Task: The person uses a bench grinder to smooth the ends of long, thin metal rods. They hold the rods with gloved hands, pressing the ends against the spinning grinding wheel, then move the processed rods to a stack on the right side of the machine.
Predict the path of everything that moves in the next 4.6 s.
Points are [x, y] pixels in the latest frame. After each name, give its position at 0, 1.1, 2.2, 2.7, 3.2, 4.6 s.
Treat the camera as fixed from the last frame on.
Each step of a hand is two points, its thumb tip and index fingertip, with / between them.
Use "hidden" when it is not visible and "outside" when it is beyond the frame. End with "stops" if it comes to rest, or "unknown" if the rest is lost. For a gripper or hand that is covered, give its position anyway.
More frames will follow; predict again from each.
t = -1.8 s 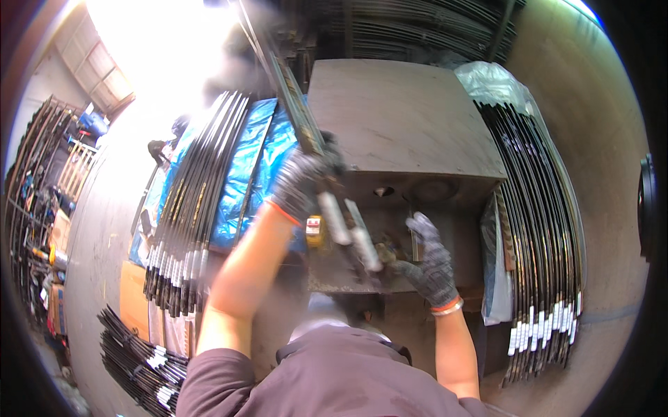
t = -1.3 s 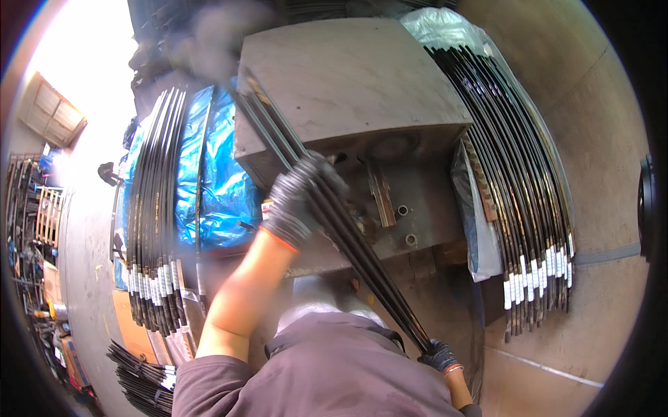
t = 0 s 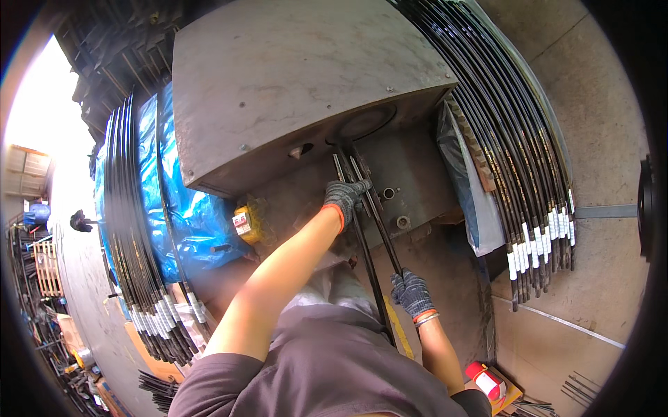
left hand: [369, 178]/[363, 187] [366, 174]/[363, 184] [368, 175]/[363, 186] [367, 173]/[365, 184] [349, 169]/[355, 180] [369, 177]/[366, 187]
right hand: [392, 277]/[395, 283] [380, 230]/[378, 234] [385, 232]/[379, 231] [381, 225]/[380, 226] [379, 261]/[377, 261] [382, 229]/[384, 228]

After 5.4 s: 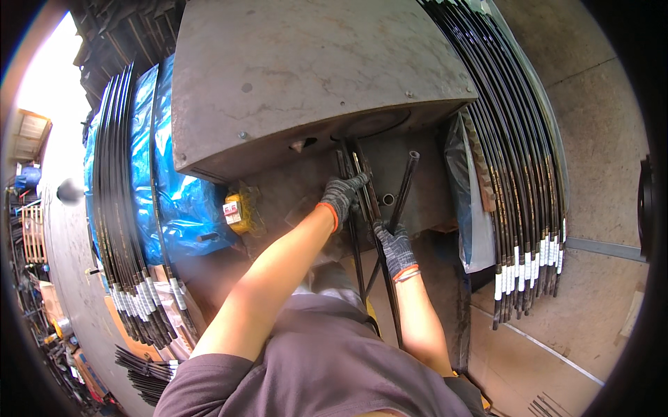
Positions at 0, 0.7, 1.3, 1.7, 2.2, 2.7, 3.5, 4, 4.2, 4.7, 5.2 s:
bunch of long black metal rods with white labels: [378, 265] [378, 261] [384, 268] [390, 275] [390, 274] [386, 263] [383, 260] stops
left hand: [368, 175]/[365, 185] [369, 175]/[366, 183] [367, 167]/[367, 182] [362, 167]/[359, 183] [377, 172]/[355, 170] [367, 175]/[355, 181] stops
right hand: [373, 228]/[376, 226] [373, 224]/[375, 222] [377, 232]/[379, 225] [387, 259]/[383, 258] [382, 252]/[381, 251] [377, 233]/[378, 235] [374, 228]/[376, 226] stops

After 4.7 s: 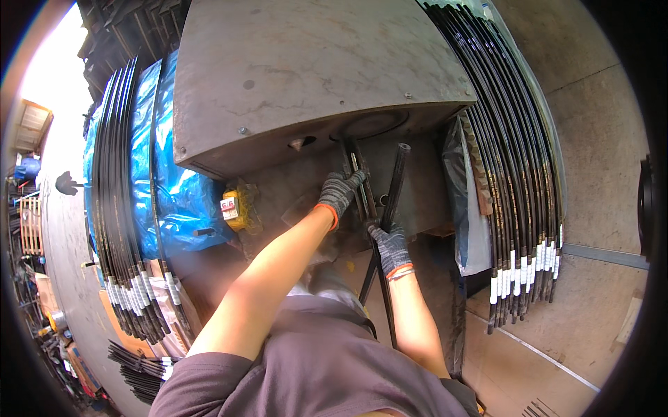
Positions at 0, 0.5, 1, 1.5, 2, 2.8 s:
bunch of long black metal rods with white labels: [378, 259] [379, 256] [381, 259] [374, 269] [355, 273] [467, 382]
left hand: [364, 174]/[352, 184] [365, 173]/[355, 184] [368, 174]/[351, 180] [350, 186]/[359, 181] [350, 191]/[353, 189] [482, 298]/[488, 264]
right hand: [368, 226]/[369, 224] [368, 227]/[369, 226] [369, 226]/[371, 224] [366, 253]/[363, 247] [357, 273]/[344, 278] [420, 386]/[428, 388]

